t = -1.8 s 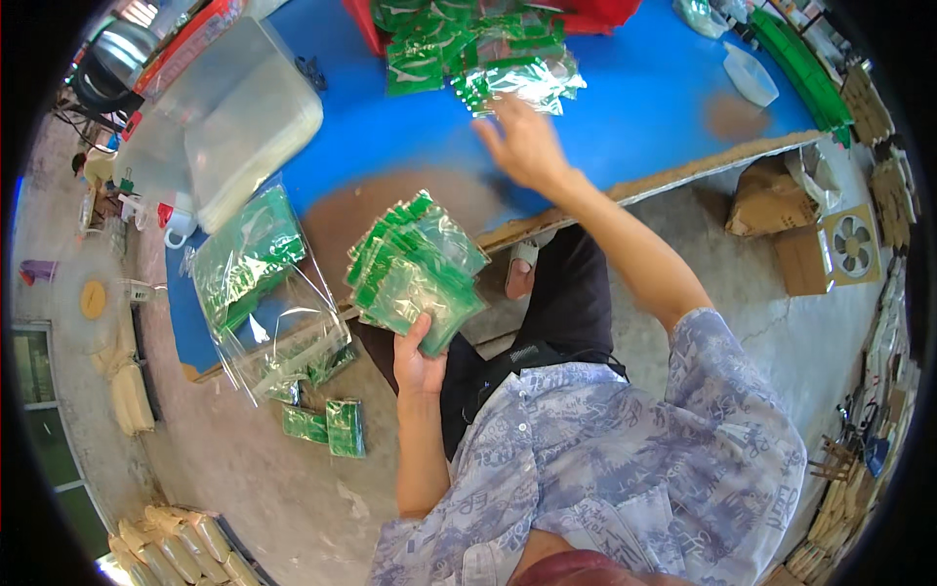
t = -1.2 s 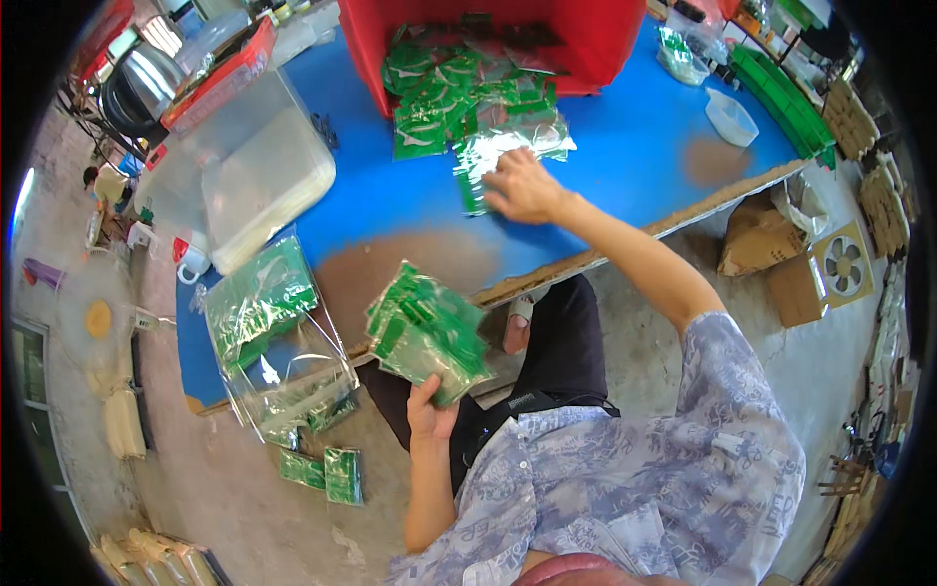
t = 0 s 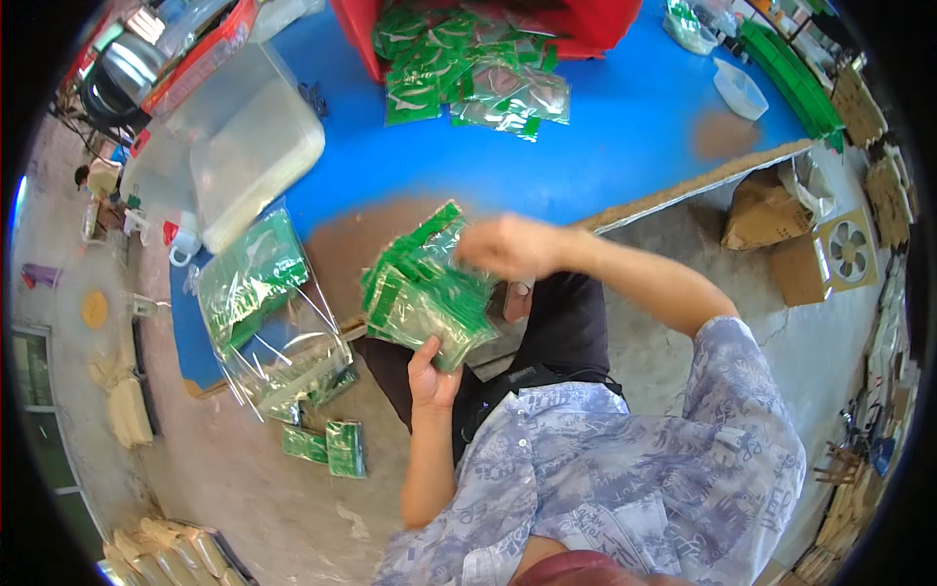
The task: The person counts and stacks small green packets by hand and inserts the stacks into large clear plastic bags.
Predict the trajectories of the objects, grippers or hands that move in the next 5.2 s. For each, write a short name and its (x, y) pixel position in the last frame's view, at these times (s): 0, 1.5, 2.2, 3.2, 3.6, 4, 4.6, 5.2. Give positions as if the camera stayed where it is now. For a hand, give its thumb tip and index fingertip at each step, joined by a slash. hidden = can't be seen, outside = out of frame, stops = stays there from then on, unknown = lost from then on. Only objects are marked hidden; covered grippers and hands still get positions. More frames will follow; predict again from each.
stack of green packets: (427, 290) (411, 311) (429, 316) (404, 313) (381, 211) (401, 219) (404, 231) (412, 216)
small green packet: (490, 111) (481, 136) (489, 182) hidden hidden hidden hidden hidden
small green and silver packet: hidden (543, 123) (543, 123) (483, 159) (499, 129) stops
left hand: (431, 341)/(433, 314) (413, 363)/(416, 328) (421, 366)/(433, 327) (418, 363)/(408, 327) (410, 262)/(373, 218) (428, 255)/(372, 201) (433, 264)/(364, 203) (441, 256)/(398, 205)
right hand: (478, 264)/(466, 260) (494, 131)/(492, 124) (516, 215)/(509, 194) (468, 190)/(465, 171) (426, 260)/(415, 144) (432, 265)/(431, 180) (438, 274)/(418, 191) (440, 253)/(433, 182)

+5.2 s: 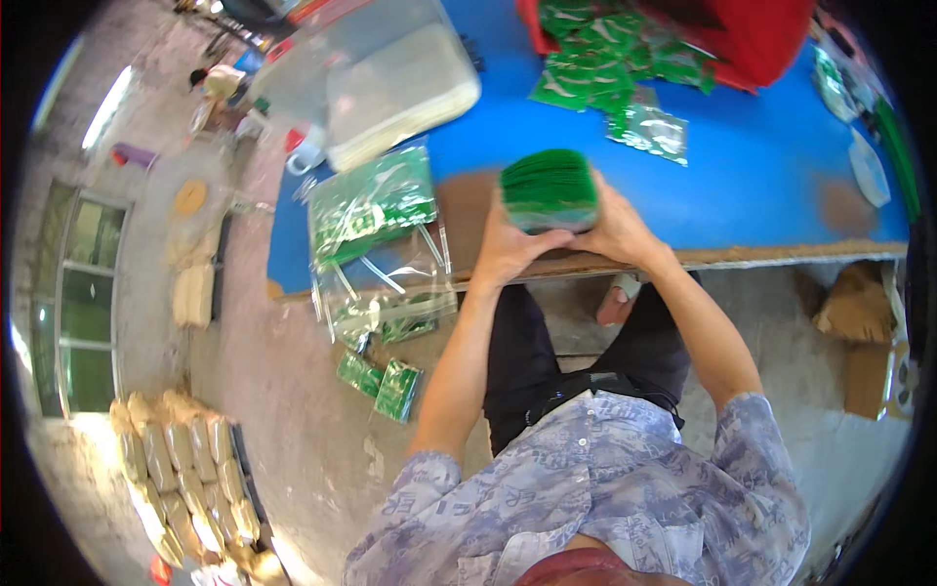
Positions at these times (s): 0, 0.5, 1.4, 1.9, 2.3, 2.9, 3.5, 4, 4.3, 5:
stack of green packets: (549, 192) (547, 244) (545, 282) (594, 176) (579, 174) (482, 226) (437, 211) (457, 181) (470, 173) (466, 175)
large clear plastic bag with green packets: (379, 237) (379, 237) (379, 237) (380, 232) (417, 230) (428, 235) (429, 237) (464, 213) (481, 204) (482, 207)
left hand: (567, 239)/(538, 177) (554, 284)/(546, 221) (462, 329)/(393, 285) (361, 280)/(363, 263) (476, 234)/(472, 217) (443, 216)/(438, 217) (349, 208)/(351, 198) (369, 197)/(401, 179) (387, 186)/(416, 168) (437, 262)/(419, 212)
right hand: (566, 236)/(577, 165) (626, 212)/(588, 225) (561, 314)/(586, 216) (594, 210)/(641, 144) (602, 184)/(631, 143) (468, 220)/(463, 204) (444, 202)/(448, 196) (444, 170)/(477, 168) (485, 183)/(526, 147) (496, 229)/(528, 175)

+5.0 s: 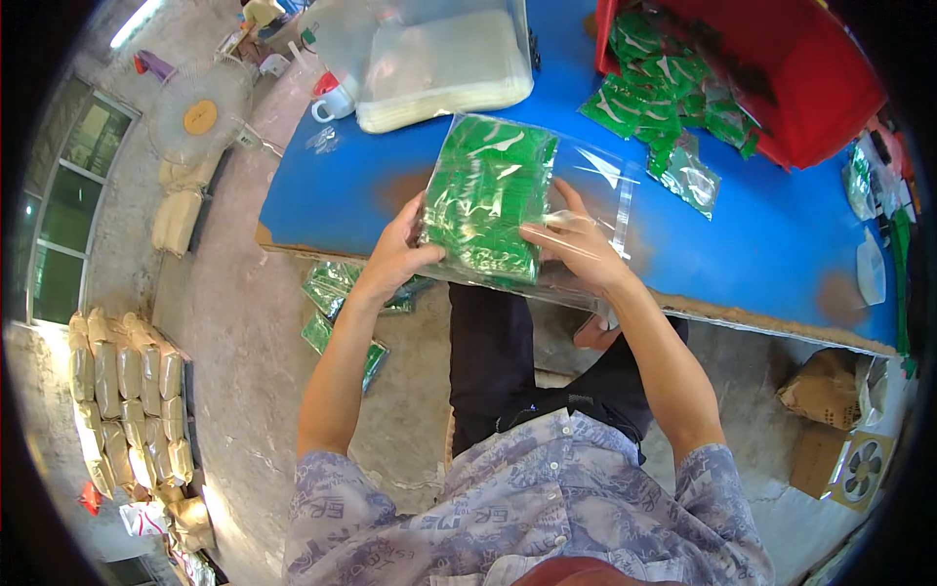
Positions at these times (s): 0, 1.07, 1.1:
stack of green packets: (501, 168) (529, 176) (527, 177)
large clear plastic bag with green packets: (508, 205) (541, 222) (539, 223)
left hand: (449, 248)/(441, 193) (466, 247)/(450, 167) (463, 248)/(448, 169)
right hand: (521, 231)/(559, 185) (520, 281)/(517, 288) (524, 284)/(519, 291)

